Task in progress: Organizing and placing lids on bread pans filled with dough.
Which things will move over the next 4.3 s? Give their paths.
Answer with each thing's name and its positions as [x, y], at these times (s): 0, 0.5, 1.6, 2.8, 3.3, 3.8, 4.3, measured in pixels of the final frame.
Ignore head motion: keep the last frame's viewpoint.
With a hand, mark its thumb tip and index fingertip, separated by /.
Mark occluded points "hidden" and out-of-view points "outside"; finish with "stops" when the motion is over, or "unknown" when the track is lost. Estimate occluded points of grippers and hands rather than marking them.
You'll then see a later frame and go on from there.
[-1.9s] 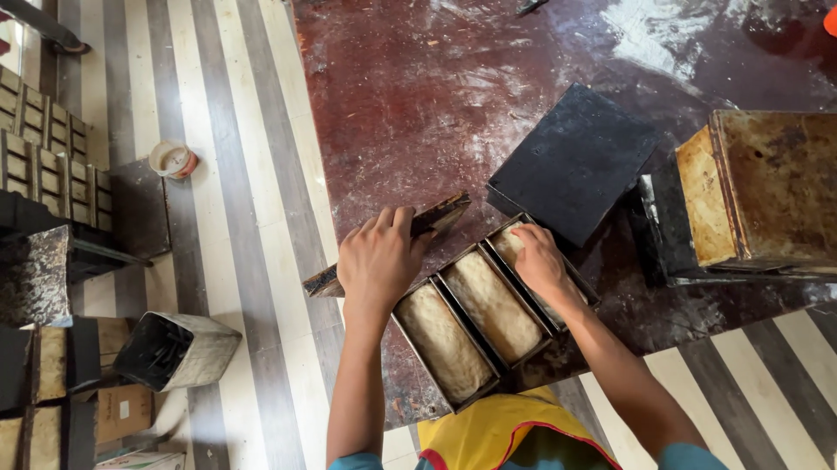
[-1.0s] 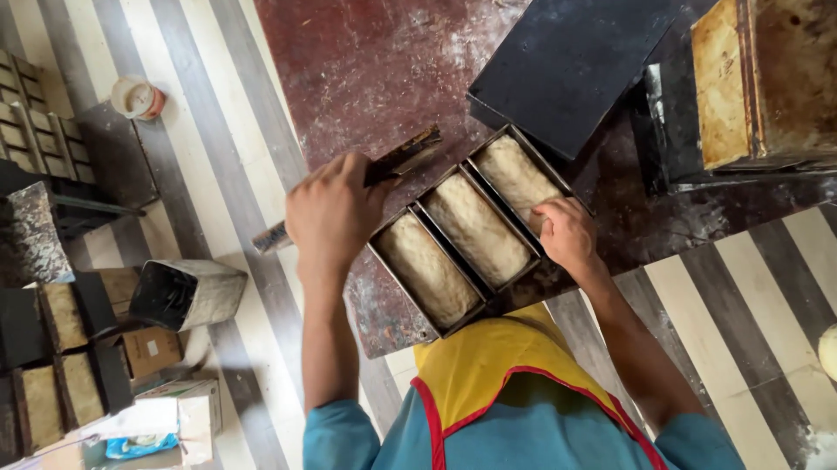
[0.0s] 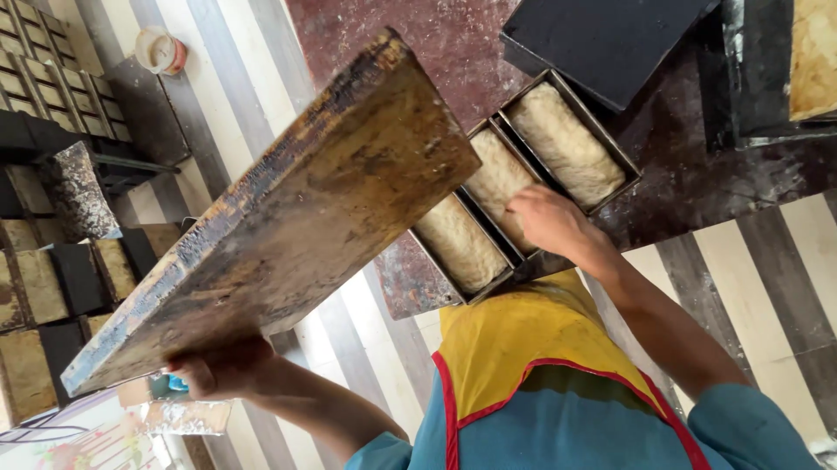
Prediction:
rust-stained golden metal lid: [285, 219] [299, 240] [475, 207] [533, 213] [509, 211] [515, 211] [516, 211]
three-compartment bread pan with dough: [510, 185] [510, 185] [510, 185] [530, 203] [509, 204] hidden hidden
left hand: [181, 365]/[163, 324] [183, 370]/[167, 314] [338, 247]/[345, 217] [443, 248]/[423, 227] [412, 222]/[395, 198] [423, 226]/[396, 205] [426, 226]/[398, 206]
right hand: [526, 210]/[511, 203] [537, 227]/[516, 212] [644, 205]/[593, 195] [659, 166]/[657, 159] [635, 196]/[636, 186] [642, 191]/[640, 183] [642, 191]/[642, 182]

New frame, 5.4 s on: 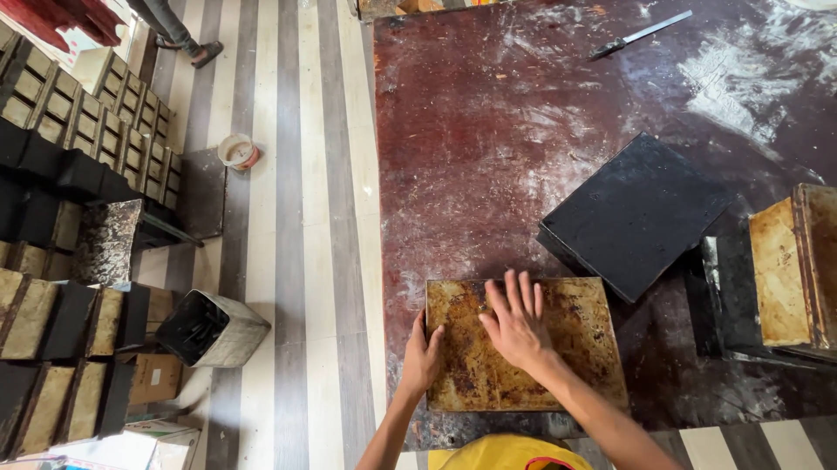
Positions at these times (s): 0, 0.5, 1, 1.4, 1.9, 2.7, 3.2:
rust-stained golden metal lid: [523, 343] [523, 343] [526, 339] [520, 342] [523, 345] [542, 342] [535, 345]
left hand: [439, 327]/[425, 308] [440, 327]/[426, 304] [441, 325]/[427, 305] [442, 326]/[429, 306] [445, 324]/[431, 306] [459, 355]/[455, 317] [461, 354]/[445, 321]
right hand: [497, 303]/[506, 276] [464, 351]/[459, 319] [478, 344]/[482, 310] [582, 342]/[605, 309] [587, 359]/[611, 334] [606, 357]/[633, 340] [601, 353]/[629, 338]

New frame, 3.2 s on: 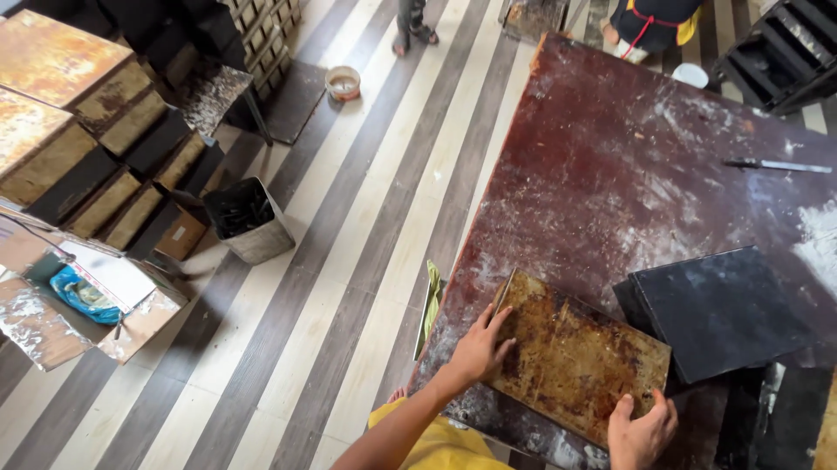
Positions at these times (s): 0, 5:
rust-stained golden metal lid: [577, 362] [563, 147]
left hand: [512, 341]/[508, 305] [452, 103]/[451, 108]
right hand: [627, 395]/[658, 392] [540, 137]/[552, 148]

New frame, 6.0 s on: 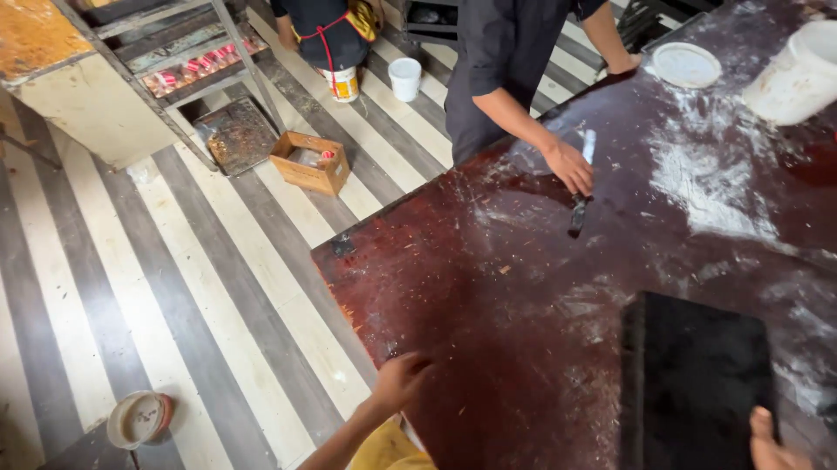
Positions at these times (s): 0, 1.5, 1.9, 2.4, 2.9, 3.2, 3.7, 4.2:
three-compartment bread pan with dough: outside outside outside outside outside outside [636, 465] [499, 361]
black lidded bread pan: hidden [621, 397] [624, 453] outside outside outside outside [578, 375]
left hand: [430, 370]/[430, 362] [576, 342]/[572, 343] [569, 395]/[565, 398] outside outside [592, 432]/[597, 429] [535, 383]/[537, 381] [448, 348]/[452, 345]

